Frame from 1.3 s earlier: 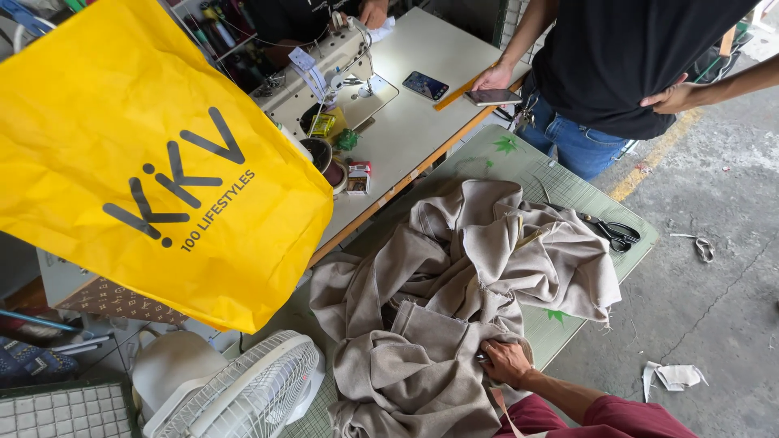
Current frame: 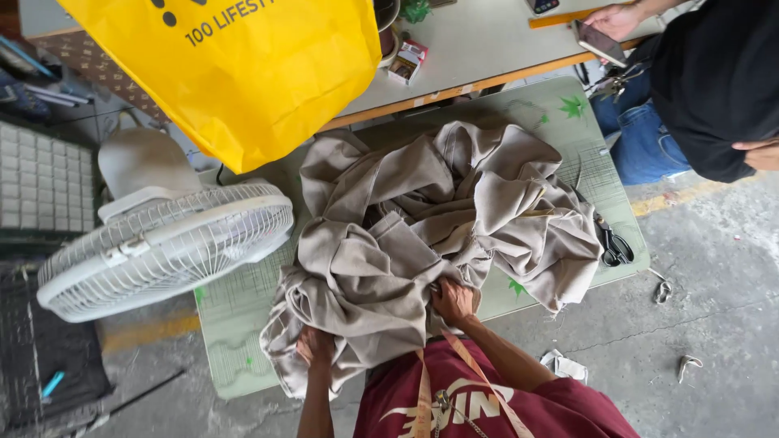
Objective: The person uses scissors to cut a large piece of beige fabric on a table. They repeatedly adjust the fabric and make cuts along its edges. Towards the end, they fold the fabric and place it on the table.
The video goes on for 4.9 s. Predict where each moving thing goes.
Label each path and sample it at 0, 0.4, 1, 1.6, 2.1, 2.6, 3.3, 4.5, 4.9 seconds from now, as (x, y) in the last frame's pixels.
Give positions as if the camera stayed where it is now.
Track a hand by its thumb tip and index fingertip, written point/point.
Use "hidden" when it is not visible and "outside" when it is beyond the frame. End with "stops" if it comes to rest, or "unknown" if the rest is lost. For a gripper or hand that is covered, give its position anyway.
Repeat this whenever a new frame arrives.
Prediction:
large beige fabric: (420, 249) (414, 240) (364, 271) (364, 275) (343, 287) (391, 264) (360, 287) (458, 286) (476, 273)
left hand: (314, 199)/(314, 201) (296, 348)/(299, 348) (318, 323)/(316, 312) (285, 334)/(290, 327) (274, 359)/(260, 353) (314, 332)/(324, 330) outside (536, 410)/(536, 389) (378, 310)/(335, 309)
right hand: (432, 287)/(442, 286) (455, 291)/(457, 294) (399, 296)/(406, 298) (316, 332)/(305, 321) (446, 291)/(444, 291) unknown

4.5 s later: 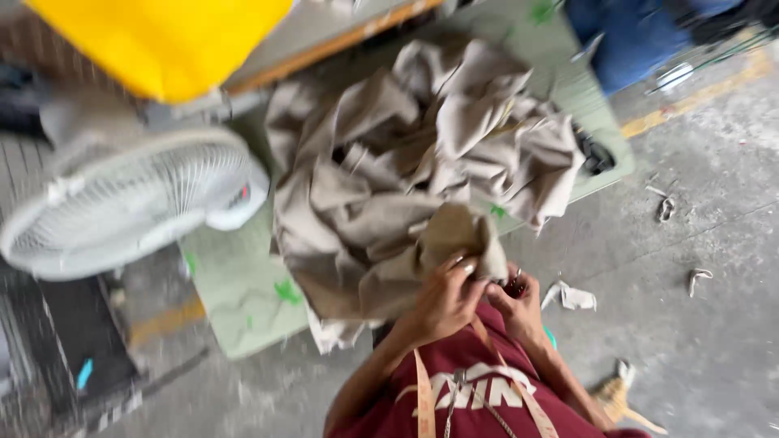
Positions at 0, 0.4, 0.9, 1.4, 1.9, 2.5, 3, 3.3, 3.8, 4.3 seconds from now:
large beige fabric: (408, 189) (439, 187) (433, 197) (408, 182) (425, 163) (419, 155) (416, 137) (410, 139) (402, 147) (401, 150)
left hand: (485, 283)/(487, 266) (357, 245)/(318, 251) (269, 278)/(275, 276) (193, 312)/(198, 312) (246, 302)/(245, 307) (421, 226)/(394, 196) (308, 178)/(312, 179) (368, 190)/(343, 167) (330, 195)/(328, 192) (289, 210)/(292, 200)
right hand: (482, 286)/(493, 290) (568, 258)/(568, 249) (608, 198)/(608, 208) (493, 136)/(497, 132) (494, 166)/(493, 163) (468, 186)/(467, 189) (453, 188)/(448, 181) (453, 199)/(452, 198) (460, 183)/(459, 188) (520, 172)/(516, 186)

